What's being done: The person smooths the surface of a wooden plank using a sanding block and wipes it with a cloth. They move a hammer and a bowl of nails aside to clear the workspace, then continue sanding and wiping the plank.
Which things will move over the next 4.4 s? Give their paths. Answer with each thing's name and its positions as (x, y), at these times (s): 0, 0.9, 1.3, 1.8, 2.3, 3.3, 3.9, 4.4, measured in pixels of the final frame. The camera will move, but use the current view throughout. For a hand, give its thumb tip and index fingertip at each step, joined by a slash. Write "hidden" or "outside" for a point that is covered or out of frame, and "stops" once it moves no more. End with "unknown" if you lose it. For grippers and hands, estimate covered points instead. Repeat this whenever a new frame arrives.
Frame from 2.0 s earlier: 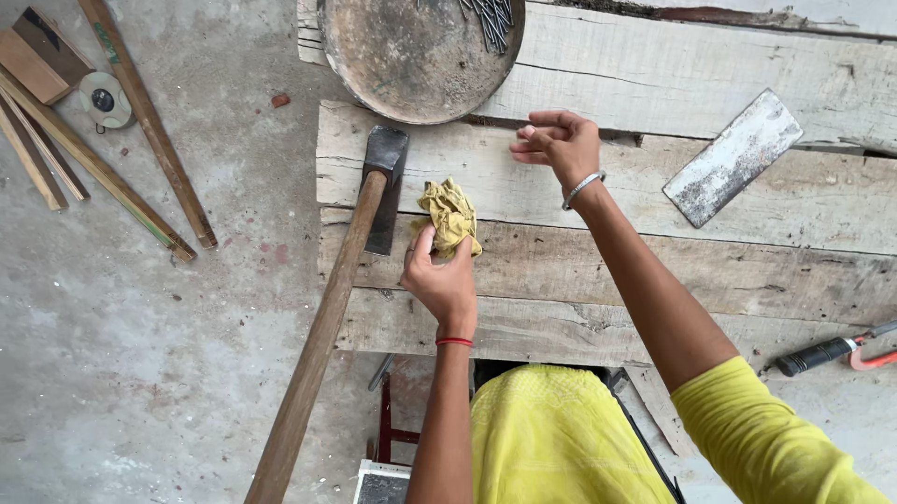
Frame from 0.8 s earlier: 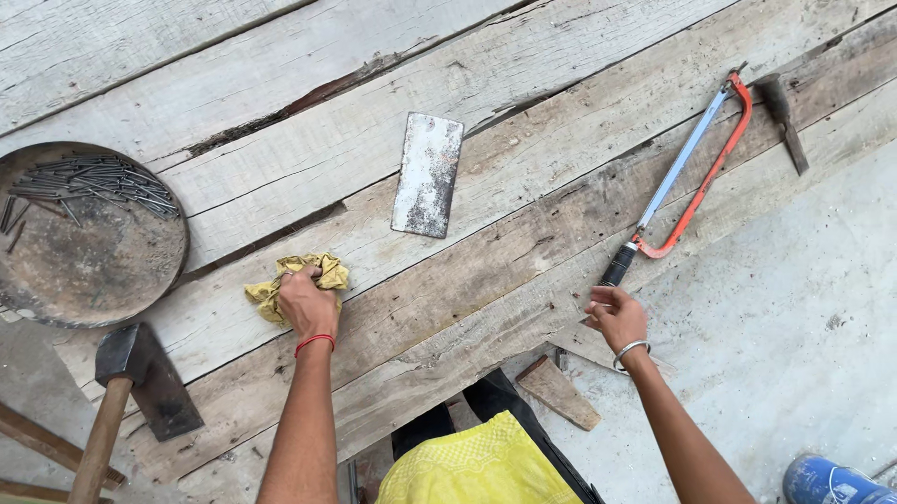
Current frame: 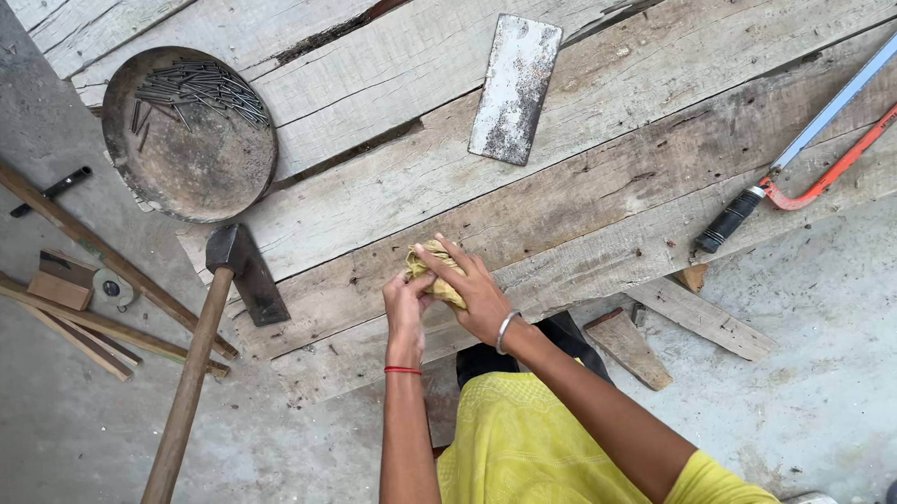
crumpled yellow cloth: (436, 270) (520, 209) (488, 202) (445, 252) (683, 200) (676, 226) (681, 217) (496, 272)
left hand: (424, 274)/(425, 262) (398, 286)/(358, 255) (414, 294)/(369, 253) (409, 298)/(379, 252) (405, 303)/(374, 253) (405, 303)/(374, 258) (416, 309)/(378, 264) (432, 308)/(395, 262)
right hand: (451, 305)/(417, 253) (506, 235)/(500, 210) (493, 227)/(474, 213) (456, 276)/(441, 263) (667, 231)/(663, 211) (667, 252)/(666, 227) (684, 243)/(683, 212) (532, 243)/(532, 236)

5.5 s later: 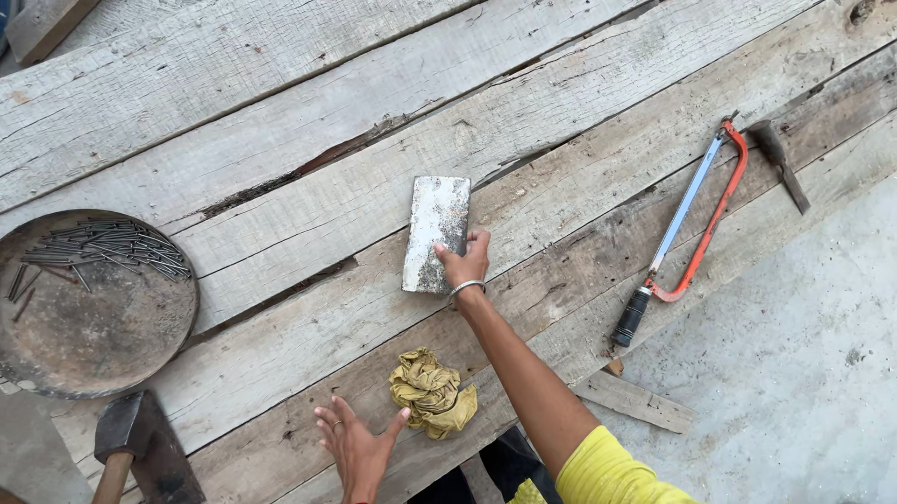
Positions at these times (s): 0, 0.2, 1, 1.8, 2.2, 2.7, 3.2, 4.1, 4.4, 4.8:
white rectangular sanding block: (436, 234) (473, 283) (510, 292) (531, 290) (529, 277) (529, 238) (534, 244) (605, 213) (586, 215) (575, 212)
left hand: (409, 412)/(329, 400) (453, 401)/(379, 366) (413, 357)/(400, 316) stops
right hand: (437, 248)/(467, 238) (471, 293)/(507, 266) (500, 300)/(532, 272) (519, 296)/(550, 266) (517, 279)/(550, 249) (522, 257)/(547, 227) (524, 251)/(566, 233) (590, 211)/(627, 181) (579, 216)/(612, 186) (573, 213)/(605, 181)

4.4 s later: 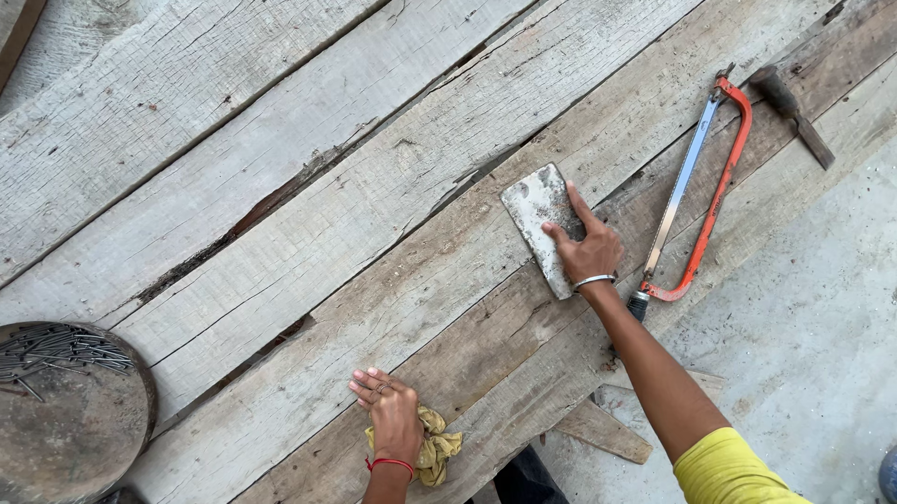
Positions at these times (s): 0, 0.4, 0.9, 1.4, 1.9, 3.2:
white rectangular sanding block: (547, 230) (533, 228) (524, 232) (461, 273) (494, 267) (468, 269)
right hand: (542, 226)/(574, 187) (536, 223)/(566, 182) (522, 221)/(551, 184) (459, 267)/(475, 222) (486, 261)/(510, 221) (460, 263)/(483, 223)

